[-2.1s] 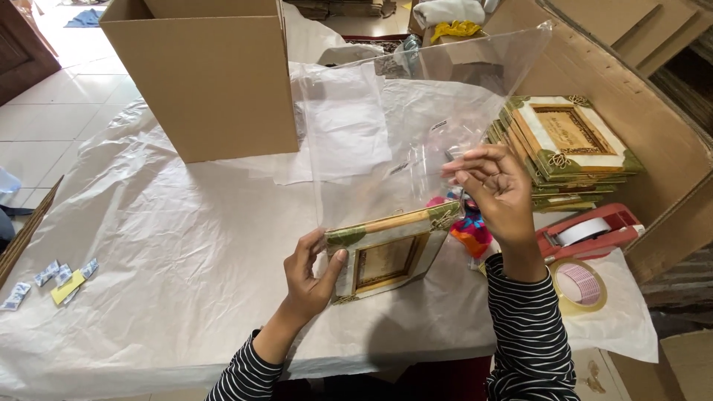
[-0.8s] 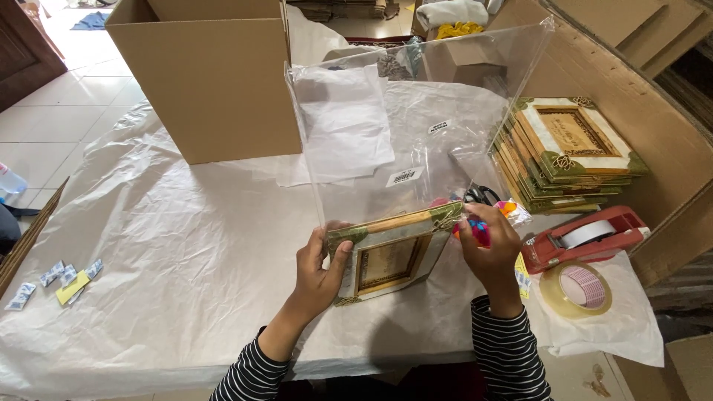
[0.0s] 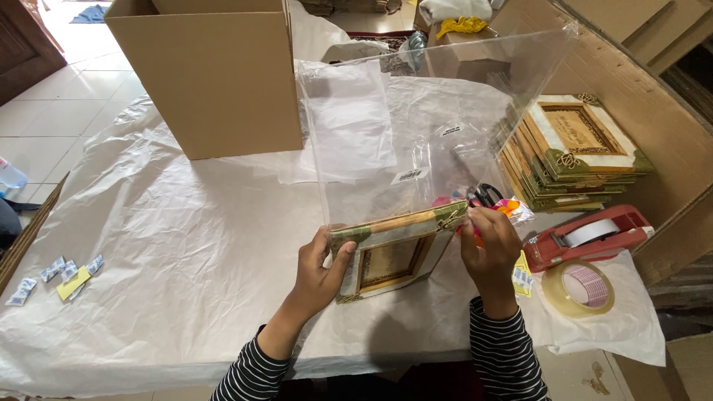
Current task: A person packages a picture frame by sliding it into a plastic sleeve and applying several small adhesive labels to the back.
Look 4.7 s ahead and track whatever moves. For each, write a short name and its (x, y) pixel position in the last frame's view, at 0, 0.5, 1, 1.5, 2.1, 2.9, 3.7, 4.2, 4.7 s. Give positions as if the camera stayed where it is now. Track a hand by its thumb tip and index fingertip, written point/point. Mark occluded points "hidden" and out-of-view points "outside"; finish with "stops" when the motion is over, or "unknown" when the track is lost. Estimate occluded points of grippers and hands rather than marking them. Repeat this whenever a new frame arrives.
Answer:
green and gold picture frame: (394, 254) (394, 255) (394, 256) (394, 255) (392, 253) (390, 249) (387, 244) (390, 244) (384, 240)
clear plastic sleeve: (414, 133) (411, 130) (424, 126) (415, 132) (409, 134) (411, 142) (395, 189) (391, 226) (386, 232)
left hand: (353, 243)/(354, 231) (352, 239)/(354, 222) (353, 237)/(359, 223) (349, 245)/(357, 234) (346, 249)/(353, 236) (345, 249)/(354, 230) (347, 267)/(354, 255) (349, 283)/(356, 281) (338, 244)/(345, 240)
right hand: (460, 218)/(468, 213) (476, 205)/(464, 203) (473, 210)/(460, 211) (472, 208)/(458, 207) (470, 212)/(460, 200) (446, 221)/(448, 219) (437, 244)/(441, 241) (432, 261)/(434, 257) (431, 261)/(430, 266)

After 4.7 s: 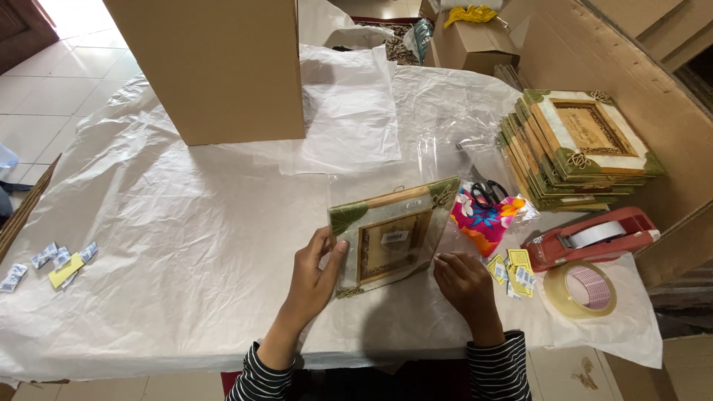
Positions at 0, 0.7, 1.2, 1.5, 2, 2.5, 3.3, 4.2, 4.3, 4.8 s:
green and gold picture frame: (392, 237) (389, 236) (367, 215) (371, 190) (364, 194) (366, 189) (367, 183) stops
clear plastic sleeve: (392, 228) (389, 234) (367, 215) (371, 190) (364, 194) (366, 189) (367, 183) stops
left hand: (344, 240)/(351, 236) (346, 245)/(347, 255) (324, 198)/(303, 179) (342, 258)/(346, 187) (332, 258)/(338, 205) (340, 241)/(344, 212) (337, 227)/(340, 204) (337, 223)/(338, 206) stops
right hand: (436, 258)/(436, 264) (420, 271)/(432, 244) (398, 279)/(404, 230) (404, 245)/(410, 209) (395, 242)/(399, 210) (399, 237)/(403, 214) (404, 232)/(405, 214) (405, 226)/(404, 212) stops

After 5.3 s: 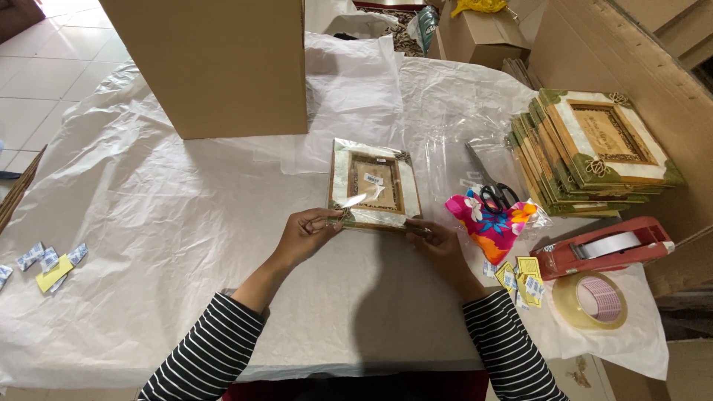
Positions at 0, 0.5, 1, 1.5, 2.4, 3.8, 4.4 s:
right hand: (409, 236)/(408, 220) (413, 234)/(412, 222) (414, 232)/(416, 211) (412, 234)/(412, 219) (413, 233)/(412, 223) (406, 245)/(406, 237) (408, 238)/(409, 233)

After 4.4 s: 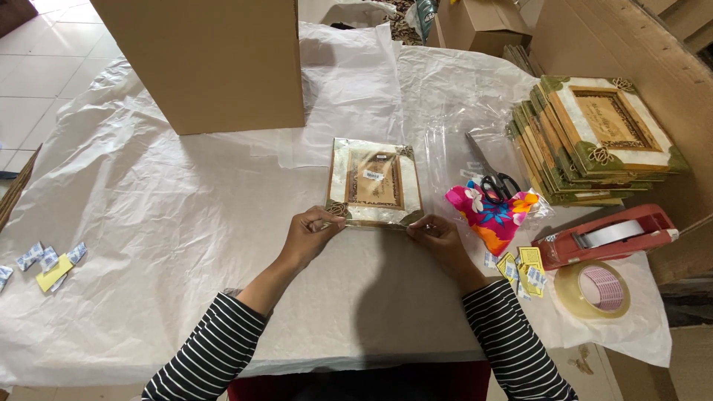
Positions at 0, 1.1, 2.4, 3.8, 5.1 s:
right hand: (408, 230)/(408, 226) (403, 236)/(407, 220) (407, 230)/(415, 212) (407, 230)/(416, 213) (408, 228)/(406, 215)

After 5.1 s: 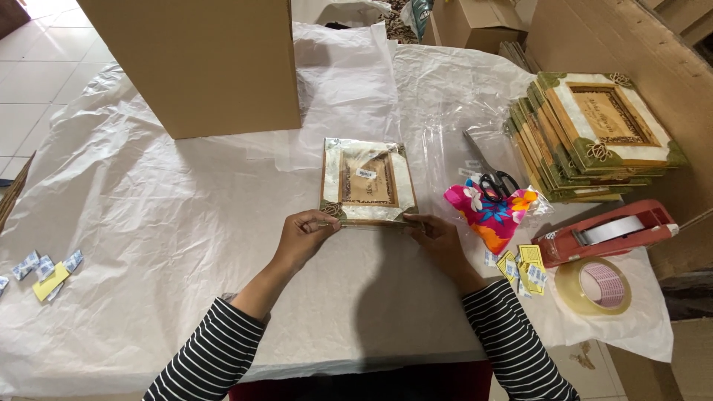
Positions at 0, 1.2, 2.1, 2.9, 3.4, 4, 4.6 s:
green and gold picture frame: (367, 180) (368, 182) (402, 229) (388, 229) stops
clear plastic sleeve: (367, 180) (368, 182) (402, 229) (388, 229) stops
small white and blue packet: hidden hidden hidden (543, 288) (533, 286) (406, 309) (405, 278)
left hand: (340, 226)/(337, 219) (341, 228)/(343, 225) (409, 325)/(417, 292) (376, 303)/(383, 289) (376, 299)/(378, 291) stops
right hand: (408, 228)/(405, 215) (395, 246)/(404, 223) (380, 300)/(394, 303) (538, 290)/(548, 265) (534, 289)/(532, 282) (413, 326)/(412, 321) (410, 300)/(408, 292)

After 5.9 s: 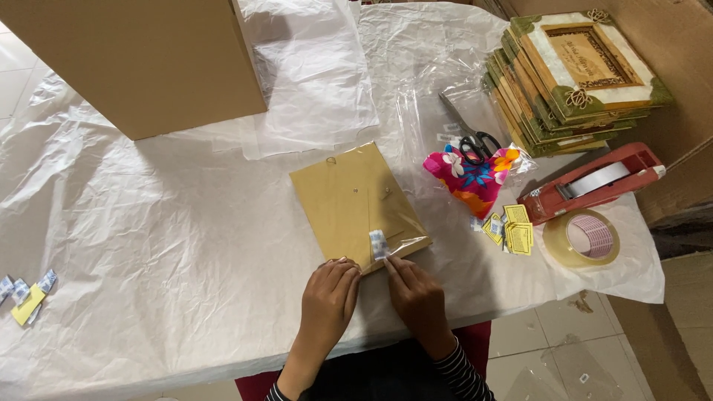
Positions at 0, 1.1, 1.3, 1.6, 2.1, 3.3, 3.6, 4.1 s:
small yellow label: hidden (522, 230) (520, 224) (499, 229) (418, 277) (387, 265) (397, 261) (392, 262)
right hand: (389, 269)/(384, 259) (494, 247)/(511, 234) (497, 248)/(512, 233) (487, 249)/(495, 236) (420, 293)/(425, 293) (393, 275)/(391, 276) (398, 270)/(398, 272) (400, 273)/(389, 260)

